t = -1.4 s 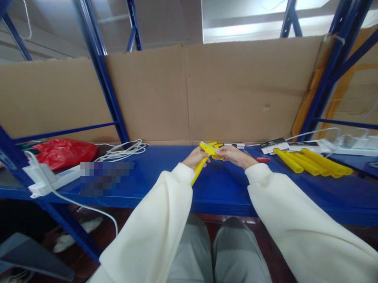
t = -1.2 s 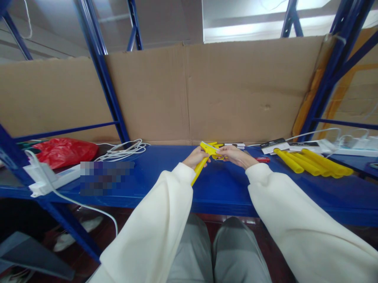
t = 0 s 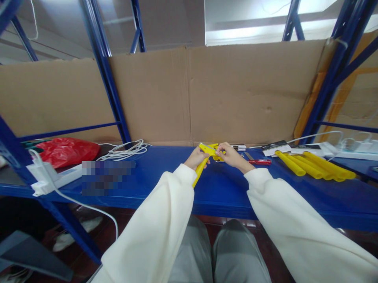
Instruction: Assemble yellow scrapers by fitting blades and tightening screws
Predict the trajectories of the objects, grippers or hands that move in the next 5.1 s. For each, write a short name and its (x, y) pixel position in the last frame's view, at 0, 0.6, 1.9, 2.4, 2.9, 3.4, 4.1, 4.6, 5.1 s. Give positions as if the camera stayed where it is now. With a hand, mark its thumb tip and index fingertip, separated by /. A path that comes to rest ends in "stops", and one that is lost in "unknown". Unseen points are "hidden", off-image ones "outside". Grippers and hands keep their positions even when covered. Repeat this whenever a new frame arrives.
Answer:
yellow scraper: (205, 158) (205, 158) (204, 158) (202, 154) (200, 148) stops
silver scraper blade: (209, 147) (209, 147) (208, 147) (207, 143) (206, 135) (206, 136) (206, 138) stops
left hand: (211, 154)/(209, 148) (214, 154)/(209, 148) (213, 154)/(208, 149) (213, 150)/(206, 145) (209, 145)/(201, 138) (211, 144)/(202, 138) (211, 145)/(204, 139) stops
right hand: (215, 151)/(218, 153) (214, 153)/(216, 155) (215, 154)/(214, 155) (216, 150)/(216, 151) (221, 141)/(219, 143) (216, 144)/(213, 145) (214, 145)/(211, 147) (212, 145)/(214, 143) (209, 147)/(215, 146)

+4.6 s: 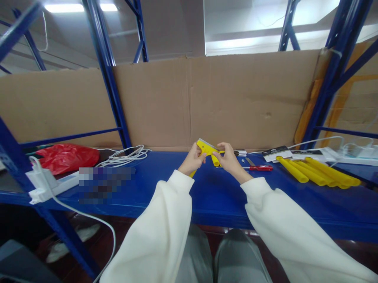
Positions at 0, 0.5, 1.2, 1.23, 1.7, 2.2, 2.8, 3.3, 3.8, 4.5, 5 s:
yellow scraper: (202, 154) (203, 155) (203, 156) (203, 156) (194, 155) (195, 158) stops
red-handled screwdriver: (251, 168) (251, 168) (251, 168) (251, 168) (251, 168) (247, 169) (242, 169) (239, 168) (240, 168) (240, 169) (237, 171)
left hand: (212, 152)/(205, 145) (213, 153)/(207, 145) (212, 154)/(206, 148) (211, 154)/(205, 147) (195, 160)/(194, 150) (195, 163)/(194, 154) stops
right hand: (212, 151)/(215, 149) (210, 153)/(215, 152) (209, 153)/(215, 153) (209, 152)/(215, 153) (246, 155)/(248, 156) unknown

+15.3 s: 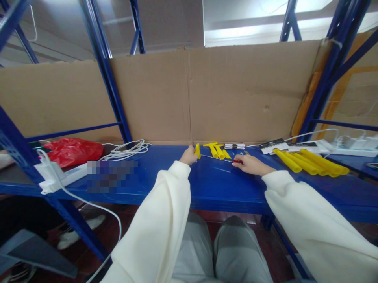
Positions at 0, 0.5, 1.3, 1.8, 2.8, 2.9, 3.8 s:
red-handled screwdriver: (234, 161) (240, 162) stops
right hand: (233, 162)/(233, 164) (239, 163)/(238, 166) (243, 158)/(241, 159) (243, 158)/(240, 160) (245, 156)/(240, 159) (245, 155)/(240, 157) (239, 155)/(231, 154)

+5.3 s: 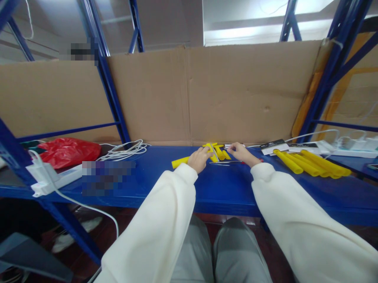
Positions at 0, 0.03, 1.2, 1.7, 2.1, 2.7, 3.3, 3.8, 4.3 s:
yellow scraper: (189, 160) (189, 160) (190, 160) (198, 149) (201, 153) (203, 153) (204, 154) (206, 152) (207, 152)
left hand: (203, 157)/(214, 155) (203, 157)/(213, 155) (207, 156)/(214, 152) (200, 150)/(203, 144) (203, 155)/(206, 150) (204, 156)/(206, 150) (204, 156)/(205, 150) (208, 155)/(207, 151) (210, 156)/(206, 152)
right hand: (228, 150)/(226, 150) (226, 150)/(225, 151) (234, 155)/(233, 157) (242, 150)/(239, 151) (243, 154)/(240, 155) (245, 156)/(243, 156) (227, 147)/(225, 148) (210, 148)/(209, 150) (208, 149)/(207, 151)

